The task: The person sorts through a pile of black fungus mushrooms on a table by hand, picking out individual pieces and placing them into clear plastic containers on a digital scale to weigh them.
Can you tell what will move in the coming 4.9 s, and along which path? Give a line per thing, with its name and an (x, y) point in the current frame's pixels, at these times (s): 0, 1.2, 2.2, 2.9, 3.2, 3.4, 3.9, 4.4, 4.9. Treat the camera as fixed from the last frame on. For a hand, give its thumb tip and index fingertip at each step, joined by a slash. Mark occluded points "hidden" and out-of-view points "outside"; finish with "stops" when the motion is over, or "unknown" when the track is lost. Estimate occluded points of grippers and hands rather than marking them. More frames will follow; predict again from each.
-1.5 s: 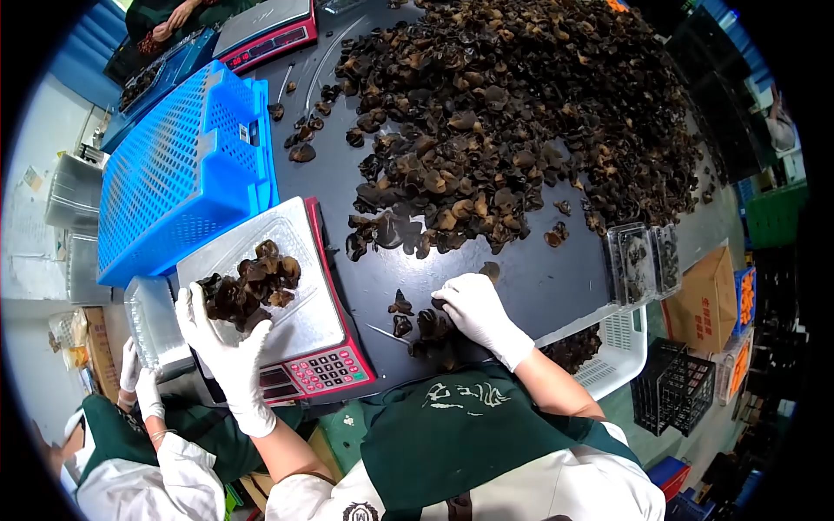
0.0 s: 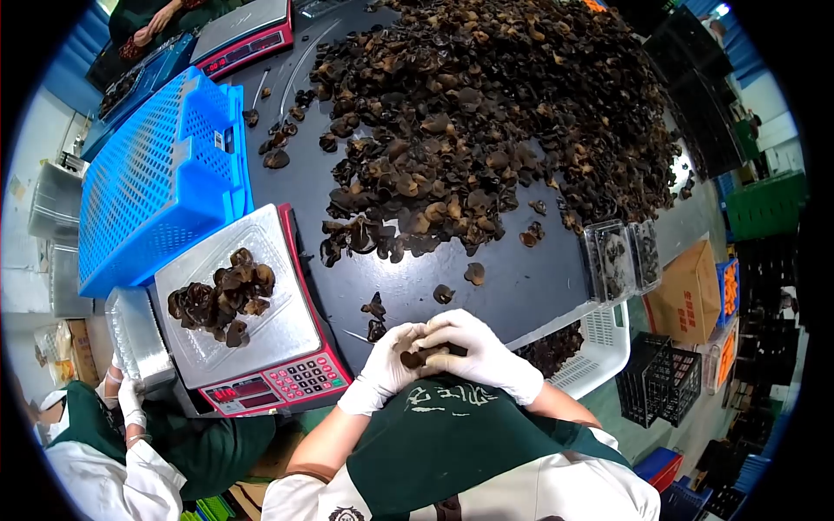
handful of black fungus: (417, 356) (409, 360) (402, 369) (394, 346) (391, 336) (389, 329) (388, 332) (386, 334) (405, 340)
left hand: (412, 328)/(429, 326) (412, 348)/(413, 349) (417, 378)/(419, 374) (385, 340)/(379, 312) (379, 329)/(377, 320) (384, 322)/(384, 317) (384, 317)/(388, 312) (379, 316)/(389, 304) (394, 319)/(410, 313)
right hand: (433, 355)/(430, 337) (445, 299)/(443, 287) (413, 316)/(403, 303) (499, 336)/(494, 325) (426, 339)/(415, 326) (482, 332)/(479, 329) (413, 355)/(408, 339) (428, 316)/(423, 324) (446, 314)/(441, 315)

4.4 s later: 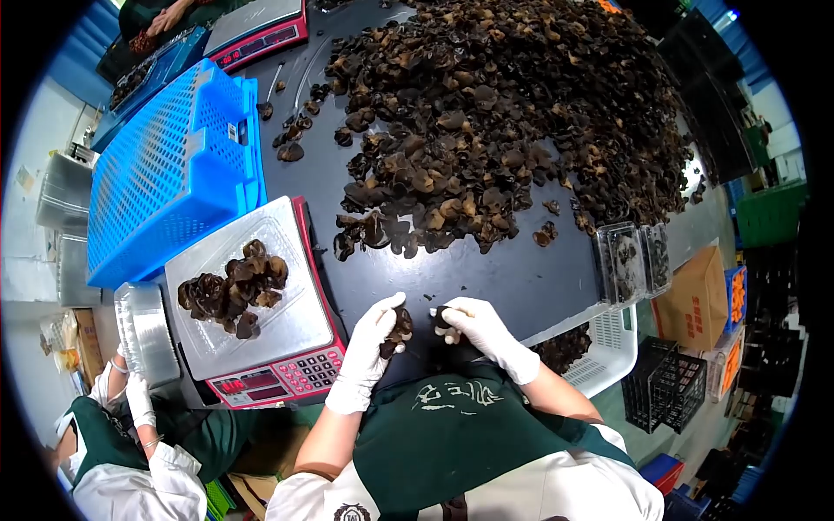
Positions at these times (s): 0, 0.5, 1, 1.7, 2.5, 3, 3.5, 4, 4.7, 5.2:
handful of black fungus: (397, 330) (417, 336) (430, 345) (423, 341) (224, 324) (221, 322) (221, 322) hidden hidden hidden
left hand: (391, 311)/(402, 299) (407, 315)/(422, 309) (417, 318)/(438, 315) (411, 324)/(419, 312) (273, 337)/(259, 316) (433, 365)/(437, 318) (539, 348)/(557, 323) (531, 364)/(545, 347) (501, 355)/(507, 324) (495, 336)/(505, 308)
right hand: (441, 312)/(436, 320) (459, 311)/(454, 312) (433, 340)/(433, 326) (444, 346)/(450, 350) (423, 308)/(428, 303) (546, 374)/(555, 372) (561, 394)/(564, 389) (557, 409)/(559, 402) (549, 386)/(551, 377) (544, 260)/(546, 247)

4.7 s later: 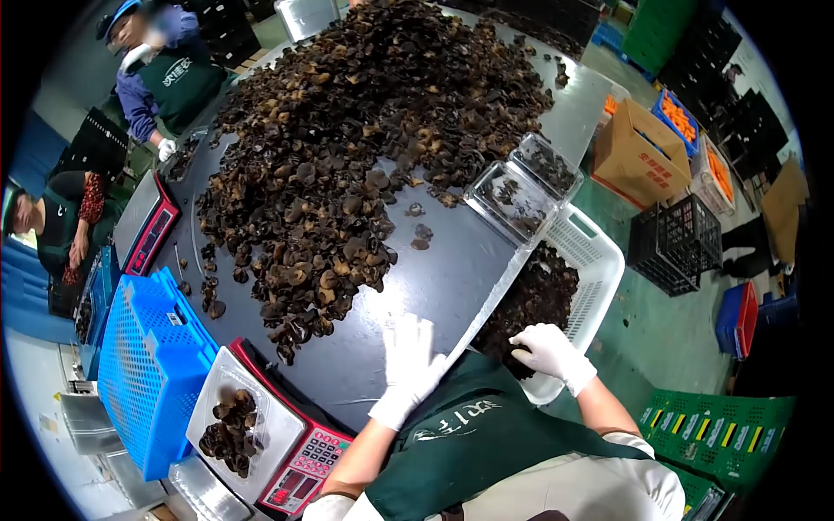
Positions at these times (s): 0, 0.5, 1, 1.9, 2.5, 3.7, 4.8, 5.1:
handful of black fungus: hidden hidden (403, 352) (385, 363) (404, 368) (394, 378) (394, 358) (394, 365)
left hand: (447, 359)/(435, 332) (435, 347)/(424, 321) (379, 345)/(400, 335) (376, 340)/(378, 328) (391, 344)/(406, 340) (388, 354)/(398, 348) (390, 339)/(394, 337) (381, 343)/(400, 340)
right hand: (515, 353)/(515, 344) (423, 263)/(420, 250) (392, 312)/(383, 296) (435, 244)/(416, 249) (409, 323)/(397, 305) (371, 311)/(362, 304) (407, 320)/(405, 321) (407, 346)/(411, 338)

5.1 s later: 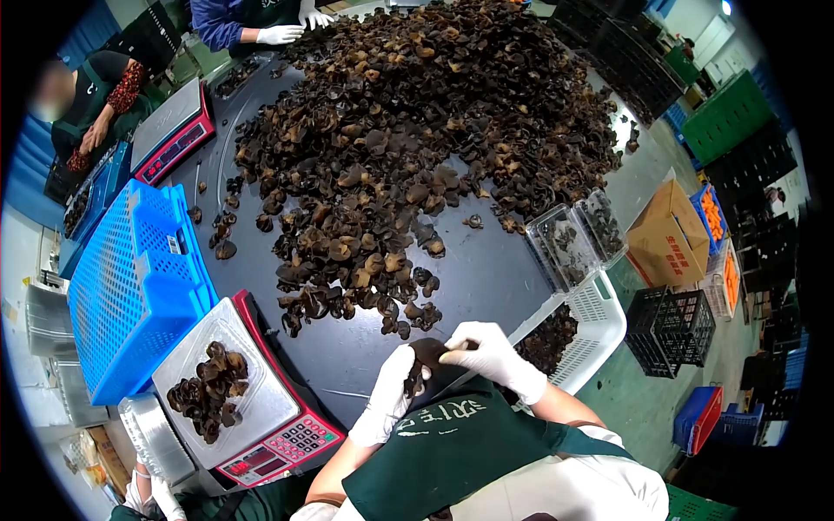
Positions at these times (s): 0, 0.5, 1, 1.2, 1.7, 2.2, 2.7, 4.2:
handful of black fungus: (416, 374) (384, 387) (388, 383) (391, 380) (383, 382) (384, 377) (384, 377) (420, 362)
black fungus piece: hidden hidden (430, 300) (441, 310) (566, 290) hidden hidden hidden
left hand: (410, 348)/(427, 350) (384, 365)/(388, 362) (386, 359)/(393, 361) (392, 356)/(397, 353) (381, 359)/(385, 352) (383, 351)/(390, 348) (384, 352)/(389, 349) (428, 359)/(423, 354)
right hand: (440, 361)/(445, 353) (401, 322)/(399, 316) (429, 315)/(430, 322) (445, 319)/(442, 328) (559, 292)/(556, 289) (471, 320)/(458, 320) (421, 276)/(418, 265) (449, 296)/(455, 291)

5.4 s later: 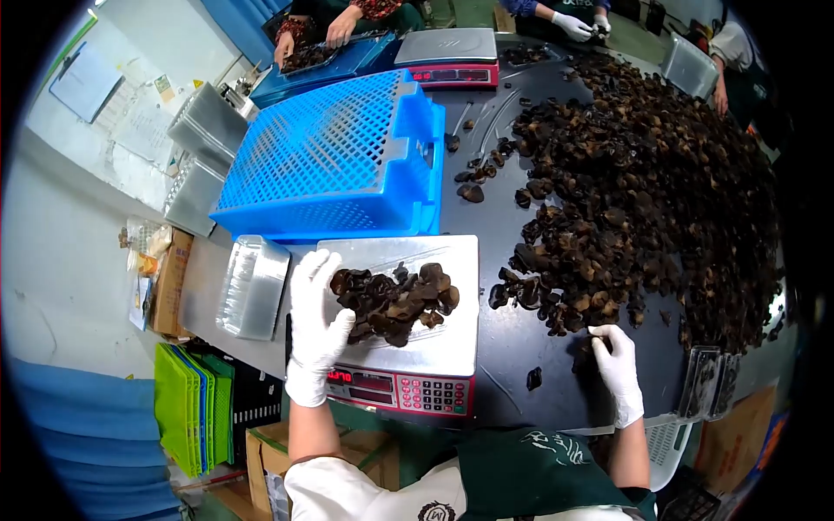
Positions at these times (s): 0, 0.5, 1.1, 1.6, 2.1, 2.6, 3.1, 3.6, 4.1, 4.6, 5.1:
clear plastic tray: (394, 301) (394, 301) (394, 301) (394, 301) (400, 301) (401, 298) (370, 196) (310, 139) (295, 124) stops
left hand: (369, 315)/(339, 260) (396, 333)/(374, 258) (356, 335)/(329, 264) (387, 321)/(368, 266) (327, 329)/(323, 315) (334, 328)/(337, 317) (305, 231)/(308, 220) (280, 193)/(271, 188) (259, 296)/(253, 293) (245, 296)/(244, 297) (241, 290)/(243, 293)
right hand: (596, 339)/(594, 332) (433, 297)/(422, 279) (490, 292)/(468, 260) (441, 309)/(437, 263) (487, 312)/(484, 285) (480, 316)/(475, 287) (445, 193)/(444, 168) (476, 232)/(465, 222) (587, 347)/(579, 336) (599, 370)/(593, 358) (607, 374)/(607, 362)

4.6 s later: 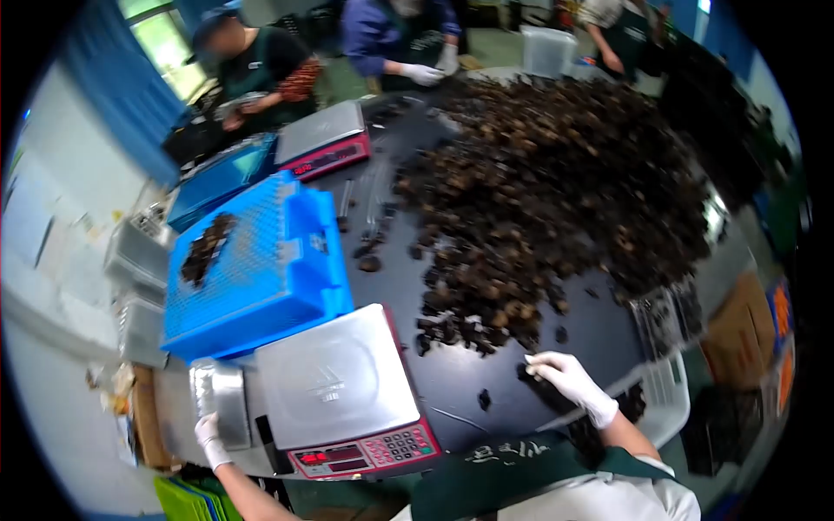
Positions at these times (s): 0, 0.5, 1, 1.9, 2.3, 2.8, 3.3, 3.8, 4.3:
clear plastic tray: (219, 404) (219, 403) (239, 404) (330, 387) stops
cluster of black fungus pieces: hidden (472, 332) (472, 332) (479, 336) (500, 354) (508, 378) stops
left hand: (215, 413)/(215, 414) (209, 408)/(211, 410) (258, 423)/(258, 418) (473, 350)/(462, 325) (482, 385)/(474, 358) (485, 431)/(470, 394) (488, 418)/(487, 404) (475, 368)/(483, 351) (477, 363)/(477, 358)
right hand: (536, 368)/(527, 361) (550, 367)/(546, 357) (558, 341)/(554, 333) (497, 354)/(495, 343) (524, 368)/(528, 339) (548, 412)/(549, 388) (549, 399)/(547, 392) (544, 406)/(535, 398) (542, 385)/(538, 374)

